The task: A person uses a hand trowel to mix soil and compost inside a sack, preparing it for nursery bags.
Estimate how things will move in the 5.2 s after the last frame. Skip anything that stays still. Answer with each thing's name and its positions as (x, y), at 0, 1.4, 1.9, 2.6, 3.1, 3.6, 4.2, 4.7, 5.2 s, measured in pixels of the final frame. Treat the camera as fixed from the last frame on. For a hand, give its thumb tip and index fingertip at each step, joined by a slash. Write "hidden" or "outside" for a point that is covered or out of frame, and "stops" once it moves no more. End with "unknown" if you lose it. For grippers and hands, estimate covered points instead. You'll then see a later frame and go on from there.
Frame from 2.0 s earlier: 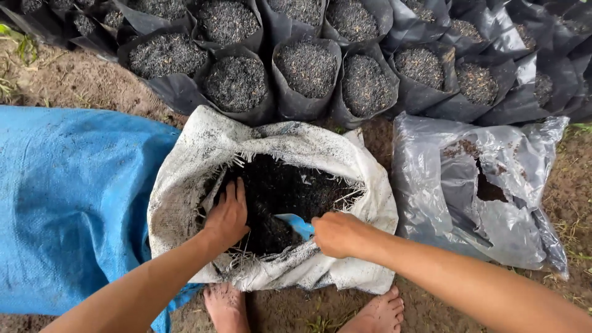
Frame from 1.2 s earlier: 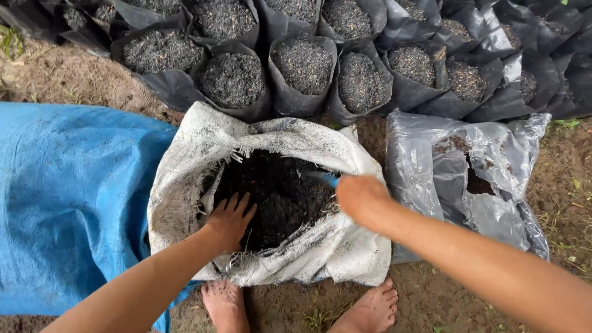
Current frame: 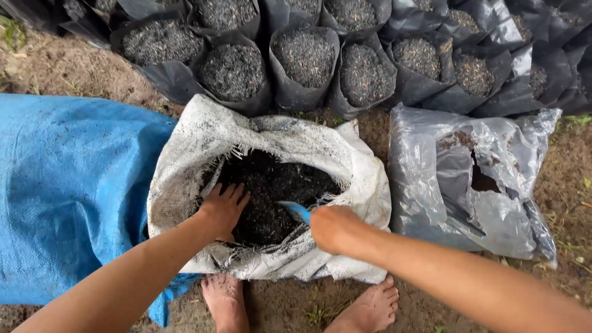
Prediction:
blue hand trowel: (298, 212) (297, 166) (294, 145) (303, 205) (287, 177) (276, 187) (271, 188) (270, 183) (268, 188)
left hand: (231, 243)/(248, 195) (231, 229)/(247, 211) (227, 228)/(246, 212) (244, 212)/(248, 192) (230, 206)/(228, 207) (210, 222)/(207, 216) (199, 225)/(202, 219) (197, 228)/(203, 216) (203, 225)/(205, 216)
right hand: (325, 231)/(326, 237) (316, 179)/(321, 177) (305, 159)/(309, 152) (326, 220)/(330, 222) (306, 186)/(310, 184) (295, 200)/(299, 201) (290, 210)/(292, 203) (287, 195)/(291, 190) (292, 199)/(295, 191)

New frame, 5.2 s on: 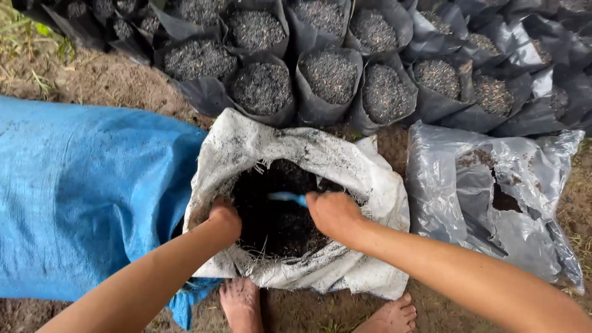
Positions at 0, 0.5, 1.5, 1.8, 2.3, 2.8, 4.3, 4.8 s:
blue hand trowel: (292, 198) (292, 174) (316, 160) (310, 170) (295, 165) (298, 218) (329, 189) (311, 185)
white woven sack of soil: (296, 207) (294, 203) (289, 194) (284, 188) (288, 189) (282, 190) (289, 195) (290, 197)
left hand: (227, 232)/(229, 223) (241, 174)/(251, 154) (216, 147)/(234, 119) (208, 134)/(227, 103) (218, 132)/(234, 107) (207, 133)/(223, 110) (222, 150)/(247, 124) (226, 156)/(252, 126)
right hand: (316, 209)/(317, 202) (318, 189)/(318, 177) (333, 176)/(336, 165) (332, 195)/(334, 181) (315, 187)/(319, 175) (326, 228)/(328, 222) (344, 213)/(346, 214) (323, 203)/(324, 202)

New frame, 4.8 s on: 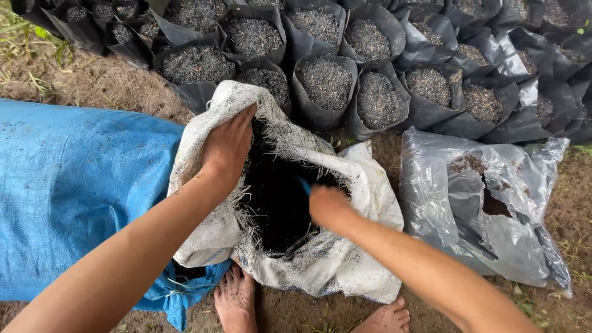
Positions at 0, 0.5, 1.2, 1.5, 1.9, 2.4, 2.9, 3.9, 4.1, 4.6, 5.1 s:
blue hand trowel: (306, 187) (277, 205) (281, 199) (312, 170) (330, 190) (370, 190) (358, 206) (335, 237) (317, 232) (311, 245) (296, 255)
white woven sack of soil: (285, 198) (285, 199) (284, 197) (283, 199) (278, 196) (280, 198) (302, 195) (296, 214) (296, 213) (295, 218) (292, 215)
left hand: (223, 157)/(248, 128) (226, 166)/(252, 130) (230, 162)/(248, 131) (232, 168)/(252, 140) (295, 287)/(295, 250) (303, 291)/(316, 279) (361, 303)/(390, 295) (306, 313)/(355, 298) (297, 303)/(321, 302) (245, 291)/(254, 285) (239, 293)/(231, 293)
right hand: (318, 205)/(319, 204) (290, 226)/(299, 216) (296, 209)/(302, 209) (325, 184)/(329, 183) (356, 202)/(353, 204) (398, 214)/(389, 204) (386, 221)/(387, 219) (361, 250)/(377, 256) (328, 237)/(338, 238) (324, 251)/(334, 244) (307, 261)/(321, 254)

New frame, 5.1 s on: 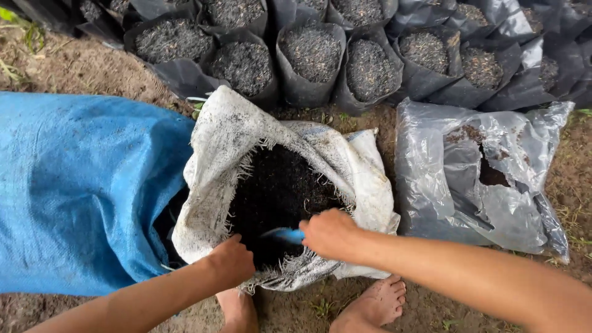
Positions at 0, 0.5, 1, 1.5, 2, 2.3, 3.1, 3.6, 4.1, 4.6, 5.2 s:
blue hand trowel: (288, 235) (289, 167) (282, 168) (289, 150) (294, 141) (285, 183) (292, 166) (282, 164) (302, 171) (293, 203) (278, 192)
left hand: (233, 275)/(225, 276) (234, 265)/(228, 274) (246, 257)/(247, 263) (277, 229)/(256, 219) (196, 208)/(211, 194) (197, 195)/(208, 186) (205, 179)/(220, 161) (214, 160)/(240, 138) (209, 208)/(215, 201) (197, 209)/(210, 200) (194, 211)/(208, 198)
right hand: (298, 241)/(313, 234) (305, 180)/(315, 167) (304, 177)/(308, 167) (312, 163)/(315, 151) (315, 153)/(319, 143) (309, 193)/(312, 189) (310, 180)/(311, 177) (295, 175)/(301, 172) (319, 190)/(324, 189) (305, 215)/(312, 206) (295, 202)/(301, 194)

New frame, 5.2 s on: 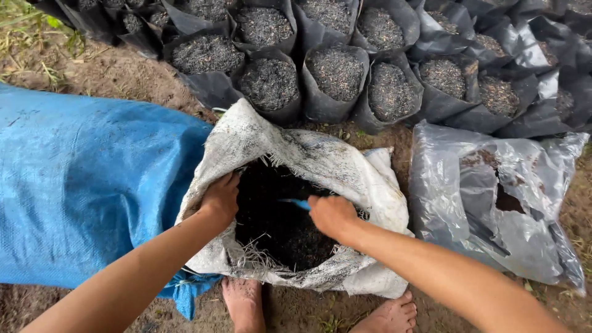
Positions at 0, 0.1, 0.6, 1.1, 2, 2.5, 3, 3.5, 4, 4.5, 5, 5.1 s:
blue hand trowel: (298, 203) (299, 195) (294, 184) (291, 192) (302, 198) (310, 199) (315, 181) (309, 214) (310, 187) (314, 194) (321, 188) (337, 149)
white woven sack of soil: (294, 205) (294, 204) (294, 201) (295, 202) (300, 208) (302, 209) (302, 204) (298, 197) (295, 196) (295, 193) (295, 190) (298, 187)
left hand: (216, 214)/(230, 203) (217, 214)/(230, 202) (211, 209)/(226, 199) (229, 203)/(223, 207) (237, 190)/(227, 205) (240, 193)/(232, 204) (260, 197)/(264, 190) (265, 102)/(260, 104) (249, 108)/(254, 112) (244, 102)/(257, 104) (260, 92)/(270, 83) (265, 94)/(274, 90)
right hand: (314, 213)/(319, 206) (315, 204)/(322, 199) (306, 200)/(317, 192) (316, 204)/(318, 203) (328, 210)/(328, 202) (332, 218)/(336, 212) (329, 197)/(337, 189) (331, 226)/(335, 219) (325, 201)/(329, 200) (331, 206)/(337, 202) (346, 206)/(348, 200) (348, 170)/(347, 169)

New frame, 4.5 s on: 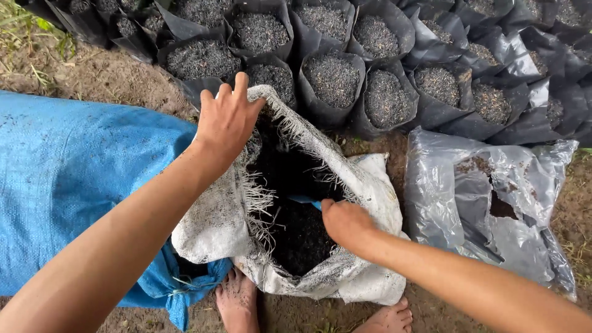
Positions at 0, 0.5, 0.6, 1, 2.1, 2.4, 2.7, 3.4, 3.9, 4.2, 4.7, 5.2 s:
blue hand trowel: (309, 202) (316, 195) (332, 156) (323, 197) (308, 227) (317, 200) (310, 215) (298, 253) (313, 250) (310, 215) (339, 196) (322, 226)
white woven sack of soil: (290, 202) (290, 198) (293, 195) (291, 197) (296, 200) (295, 202) (283, 201) (285, 202) (282, 203) (282, 206) (281, 211) (289, 212)
left hand: (237, 110)/(251, 111) (254, 100)/(264, 90) (259, 102)/(268, 97) (262, 99)/(272, 92) (258, 119)/(271, 117) (253, 123)/(267, 122) (262, 233)/(270, 220) (238, 270)/(231, 276) (251, 256)/(249, 262) (248, 262)/(242, 268) (260, 294)/(266, 276) (257, 305)/(263, 305)
right hand: (327, 214)/(333, 209) (341, 213)/(343, 206) (343, 177)/(342, 175) (350, 212)/(346, 214) (325, 245)/(331, 240) (330, 210)/(337, 211) (344, 233)/(347, 233) (321, 256)/(323, 247) (334, 258)/(337, 248) (326, 225)/(331, 214) (352, 208)/(356, 213) (341, 239)/(347, 246)

